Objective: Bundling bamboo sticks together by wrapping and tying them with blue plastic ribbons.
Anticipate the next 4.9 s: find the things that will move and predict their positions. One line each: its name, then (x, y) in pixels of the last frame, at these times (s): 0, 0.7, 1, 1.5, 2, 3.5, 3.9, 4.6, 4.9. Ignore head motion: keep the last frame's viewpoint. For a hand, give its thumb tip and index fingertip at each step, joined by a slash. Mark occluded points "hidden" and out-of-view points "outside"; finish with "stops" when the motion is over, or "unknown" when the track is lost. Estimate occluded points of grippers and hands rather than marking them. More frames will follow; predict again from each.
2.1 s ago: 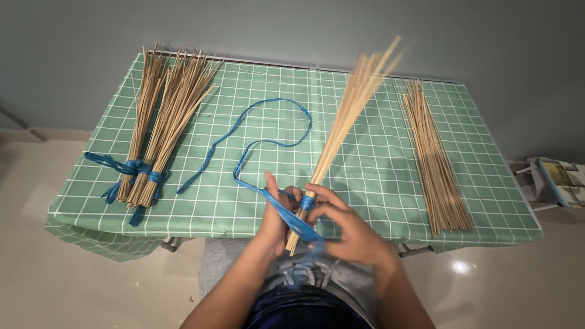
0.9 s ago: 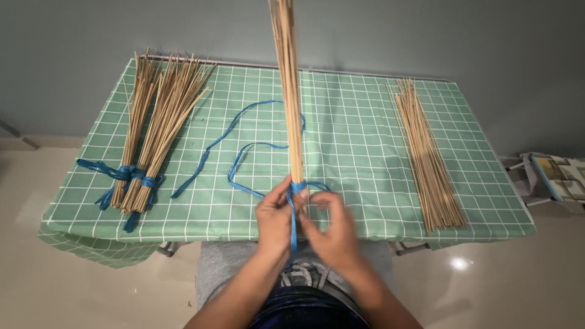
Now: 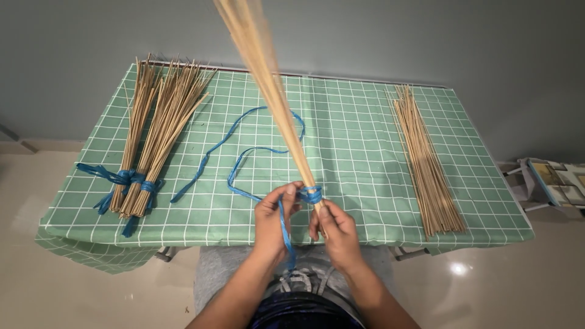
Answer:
bundle of bamboo sticks: (276, 105) (304, 115) (321, 116) (273, 105) (307, 112) (233, 112) (259, 107) (115, 129) (124, 115)
blue plastic ribbon: (309, 196) (323, 201) (334, 197) (317, 201) (331, 195) (312, 211) (313, 213) (322, 178) (322, 165)
left hand: (293, 188)/(301, 184) (268, 178)/(268, 185) (247, 190)/(247, 178) (336, 212)/(326, 186) (284, 184)/(288, 179) (284, 154)/(298, 156) (300, 149)/(304, 178) (146, 120)/(178, 146) (184, 125)/(213, 155)
right hand: (320, 210)/(310, 207) (330, 209)/(317, 208) (343, 205)/(321, 204) (323, 212)/(321, 220) (336, 205)/(331, 206) (311, 219)/(307, 219) (293, 212)/(308, 176) (326, 156)/(320, 158) (341, 122)/(334, 133)

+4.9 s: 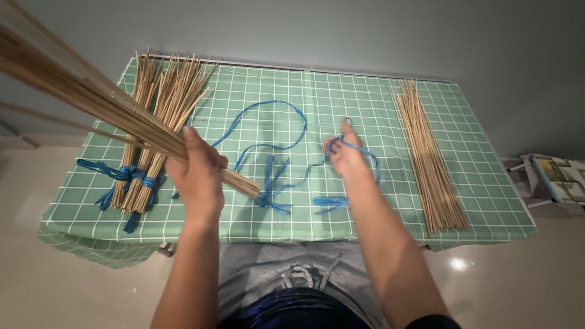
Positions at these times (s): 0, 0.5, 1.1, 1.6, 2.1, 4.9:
bundle of bamboo sticks: (123, 114) (184, 106) (219, 113) (245, 113) (360, 100) (429, 147)
blue plastic ribbon: (324, 163) (330, 146) stops
left hand: (185, 124)/(214, 155) (246, 147)/(260, 179) (255, 139)/(259, 172) (273, 131)/(274, 163) (365, 150)/(352, 171) (357, 271)/(364, 270)
right hand: (343, 119)/(336, 131) (360, 124)/(342, 142) (342, 140)/(307, 139) (281, 163)/(273, 152) (293, 194)/(298, 172) (426, 184)/(446, 176)

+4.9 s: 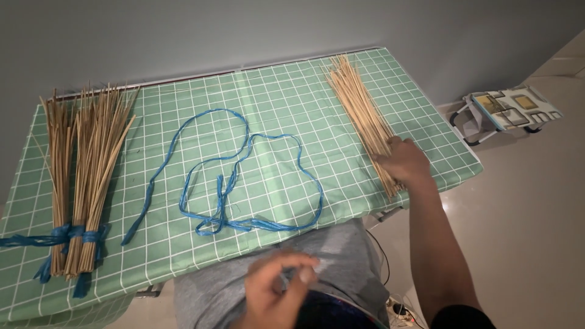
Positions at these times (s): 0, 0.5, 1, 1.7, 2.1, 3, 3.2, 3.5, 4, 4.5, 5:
bundle of bamboo sticks: (104, 174) (104, 174) (104, 174) (104, 174) (109, 163) (153, 92) (130, 94) (119, 93) (124, 91) (182, 101) (250, 136)
blue plastic ribbon: (91, 237) (91, 237) (91, 237) hidden hidden (249, 195) (255, 196) (242, 196) (239, 187) (255, 194) (251, 202)
right hand: (372, 154)/(390, 141) (376, 153)/(380, 149) (290, 214)/(291, 204) (286, 224)/(283, 211) (286, 225)/(283, 214) (253, 223)/(264, 216) (259, 212)/(264, 210) (266, 216)/(268, 218) (283, 200)/(285, 193) (270, 190)/(262, 186) (269, 198)/(260, 197)

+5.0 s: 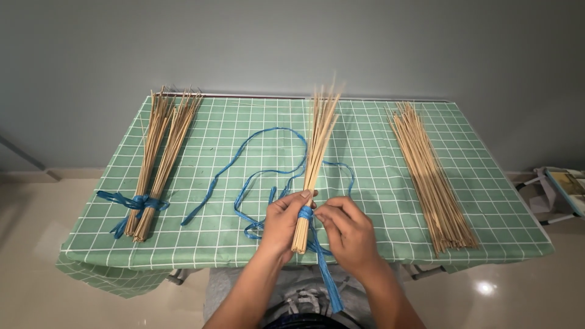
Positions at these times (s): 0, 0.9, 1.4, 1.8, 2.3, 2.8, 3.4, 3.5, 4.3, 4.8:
bundle of bamboo sticks: (316, 155) (321, 169) (321, 168) (324, 169) (305, 166) (288, 158) (258, 145) (258, 146) (259, 135) (205, 129)
blue plastic ribbon: (306, 214) (304, 218) (306, 219) (308, 224) (305, 217) (300, 213) (302, 211) (301, 211) (299, 230) (298, 220)
left hand: (309, 192)/(316, 193) (311, 196)/(321, 200) (313, 198)/(322, 201) (317, 204)/(324, 204) (306, 196)/(314, 197) (300, 196)/(308, 198) (291, 191)/(301, 182) (289, 191)/(300, 181) (294, 189)/(297, 201) (271, 184)/(282, 191)
right hand: (325, 214)/(316, 211) (324, 220)/(318, 216) (324, 226)/(318, 213) (326, 226)/(318, 224) (318, 229)/(316, 223) (323, 225)/(320, 218) (326, 217)/(327, 205) (326, 219)/(324, 213) (317, 236)/(320, 222) (352, 214)/(355, 196)

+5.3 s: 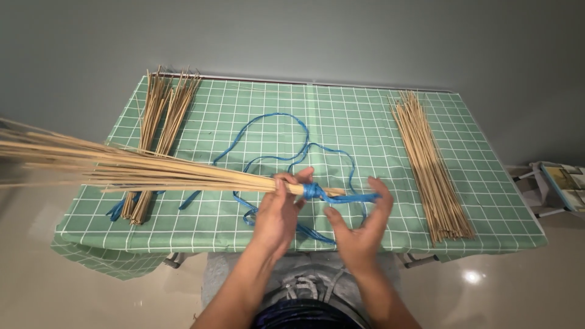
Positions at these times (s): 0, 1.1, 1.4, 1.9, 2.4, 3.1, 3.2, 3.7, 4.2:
bundle of bamboo sticks: (165, 172) (134, 172) (134, 146) (137, 163) (140, 160) (145, 149) (145, 156) (170, 106) (379, 106)
blue plastic ribbon: (314, 191) (286, 186) (284, 184) (292, 190) (291, 191) (300, 200) (308, 196) (300, 176) (300, 176)
left hand: (281, 178)/(295, 187) (229, 171)/(249, 179) (235, 162)/(252, 176) (268, 173)/(283, 184) (259, 174)/(274, 184) (262, 172)/(277, 180) (250, 169)/(267, 180) (270, 165)/(294, 176) (343, 198)/(346, 199)
right hand: (329, 206)/(370, 182) (388, 191)/(381, 190) (405, 187)/(395, 183) (291, 210)/(288, 173) (288, 211)/(296, 166) (285, 200)/(288, 186) (299, 198)/(303, 185) (320, 181)/(321, 154) (317, 174)/(316, 165)

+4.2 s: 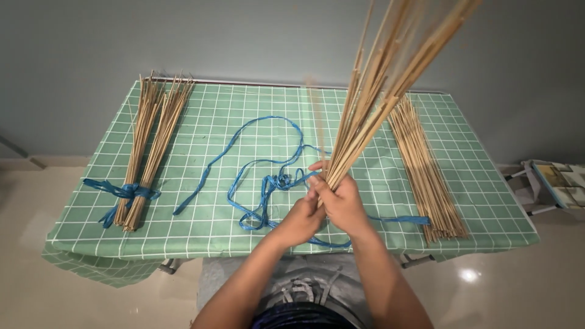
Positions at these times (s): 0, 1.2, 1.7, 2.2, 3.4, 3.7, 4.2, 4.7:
bundle of bamboo sticks: (370, 110) (408, 127) (509, 144) (448, 130) (424, 162) (416, 148) hidden hidden
left hand: (337, 201)/(340, 202) (357, 220)/(357, 198) (380, 252)/(386, 226) (343, 224)/(329, 197) (341, 222)/(331, 200) (349, 224)/(340, 199) (228, 206)/(222, 201) (142, 189)/(127, 171)
right hand: (310, 177)/(309, 169) (352, 207)/(333, 197) (436, 206)/(417, 211) (454, 174)/(454, 180) (446, 186)/(449, 186) (414, 204)/(417, 191) (333, 203)/(336, 187) (317, 219)/(315, 211)

